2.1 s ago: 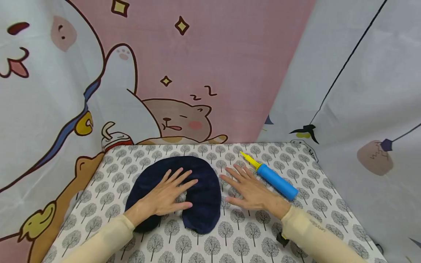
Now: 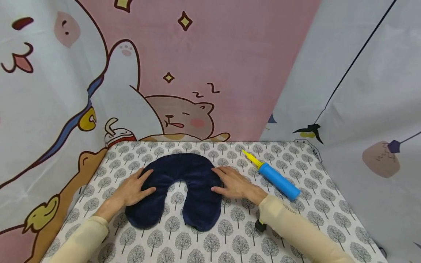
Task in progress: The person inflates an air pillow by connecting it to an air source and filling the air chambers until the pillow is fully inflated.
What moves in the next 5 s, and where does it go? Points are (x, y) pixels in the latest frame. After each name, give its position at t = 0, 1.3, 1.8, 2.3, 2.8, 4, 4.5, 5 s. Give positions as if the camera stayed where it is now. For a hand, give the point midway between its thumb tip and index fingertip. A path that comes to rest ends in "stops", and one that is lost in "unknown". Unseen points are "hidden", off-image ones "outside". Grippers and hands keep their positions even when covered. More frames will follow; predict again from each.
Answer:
navy U-shaped inflatable neck pillow: (179, 169) (177, 168) (177, 168) (177, 168) (180, 167) (189, 174) stops
left hand: (158, 180) (147, 177) (146, 179) (146, 177) (152, 167) (165, 156) (168, 159) (179, 165)
right hand: (216, 179) (218, 177) (219, 179) (220, 179) (223, 186) (213, 210) (217, 207) (222, 197)

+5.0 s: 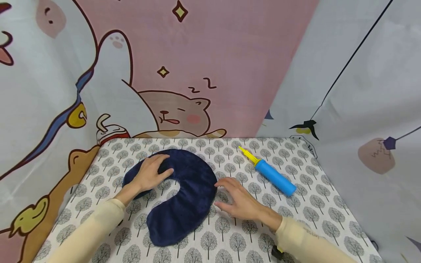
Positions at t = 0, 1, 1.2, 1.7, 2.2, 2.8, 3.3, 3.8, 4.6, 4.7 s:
left hand: (174, 163) (206, 189) (207, 190) (207, 191) (208, 191) (215, 191) (215, 195) (214, 199) stops
right hand: (220, 195) (221, 188) (221, 189) (221, 190) (221, 190) (221, 189) (221, 189) (222, 188) (223, 185) (223, 184)

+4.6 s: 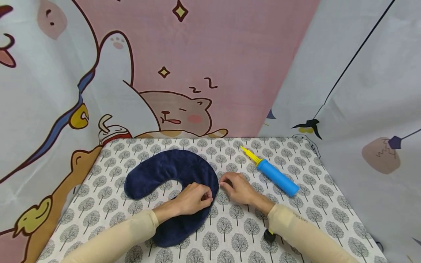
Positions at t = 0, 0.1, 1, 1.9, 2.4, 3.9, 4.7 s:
navy U-shaped inflatable neck pillow: (189, 173) (189, 173) (190, 180) (191, 187) (190, 182) (189, 177) (187, 180)
left hand: (215, 201) (215, 201) (206, 218) (179, 230) (206, 208) (213, 197) (210, 199)
right hand: (224, 185) (225, 184) (224, 182) (219, 187) (220, 187) (219, 183) (216, 172)

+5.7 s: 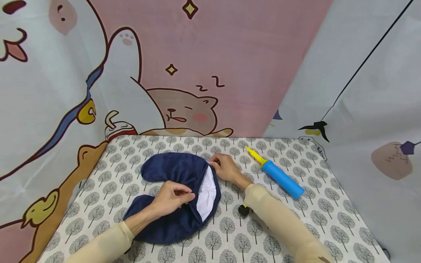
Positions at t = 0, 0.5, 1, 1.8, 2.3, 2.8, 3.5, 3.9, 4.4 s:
navy U-shaped inflatable neck pillow: (189, 181) (190, 183) (191, 185) (191, 188) (191, 189) (191, 191) (187, 193) stops
left hand: (199, 196) (195, 196) (192, 193) (192, 190) (190, 189) (194, 191) (201, 190) (202, 190) (206, 189)
right hand: (214, 163) (212, 162) (216, 165) (210, 184) (205, 189) stops

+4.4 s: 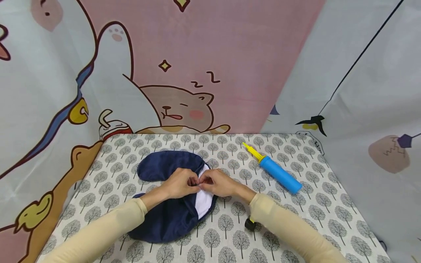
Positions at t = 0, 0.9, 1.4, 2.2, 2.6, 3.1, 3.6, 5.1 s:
blue and yellow hand pump: (274, 170) (274, 170) (274, 170) (274, 170) (274, 170) (274, 170) (274, 170) (290, 158)
right hand: (203, 187) (206, 186) (207, 183) (204, 181) (204, 181) (203, 179) (204, 178) (282, 156)

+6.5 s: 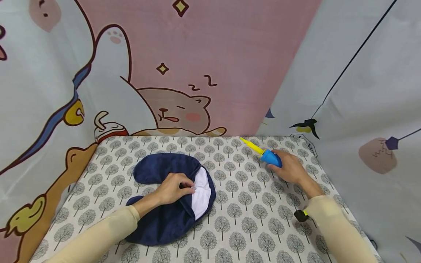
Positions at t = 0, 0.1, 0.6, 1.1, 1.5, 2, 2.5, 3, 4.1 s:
blue and yellow hand pump: (274, 159) (271, 160) (255, 172) (241, 184) (239, 185) stops
right hand: (276, 158) (272, 159) (256, 172) (244, 185) (242, 186) (242, 186) (242, 186) stops

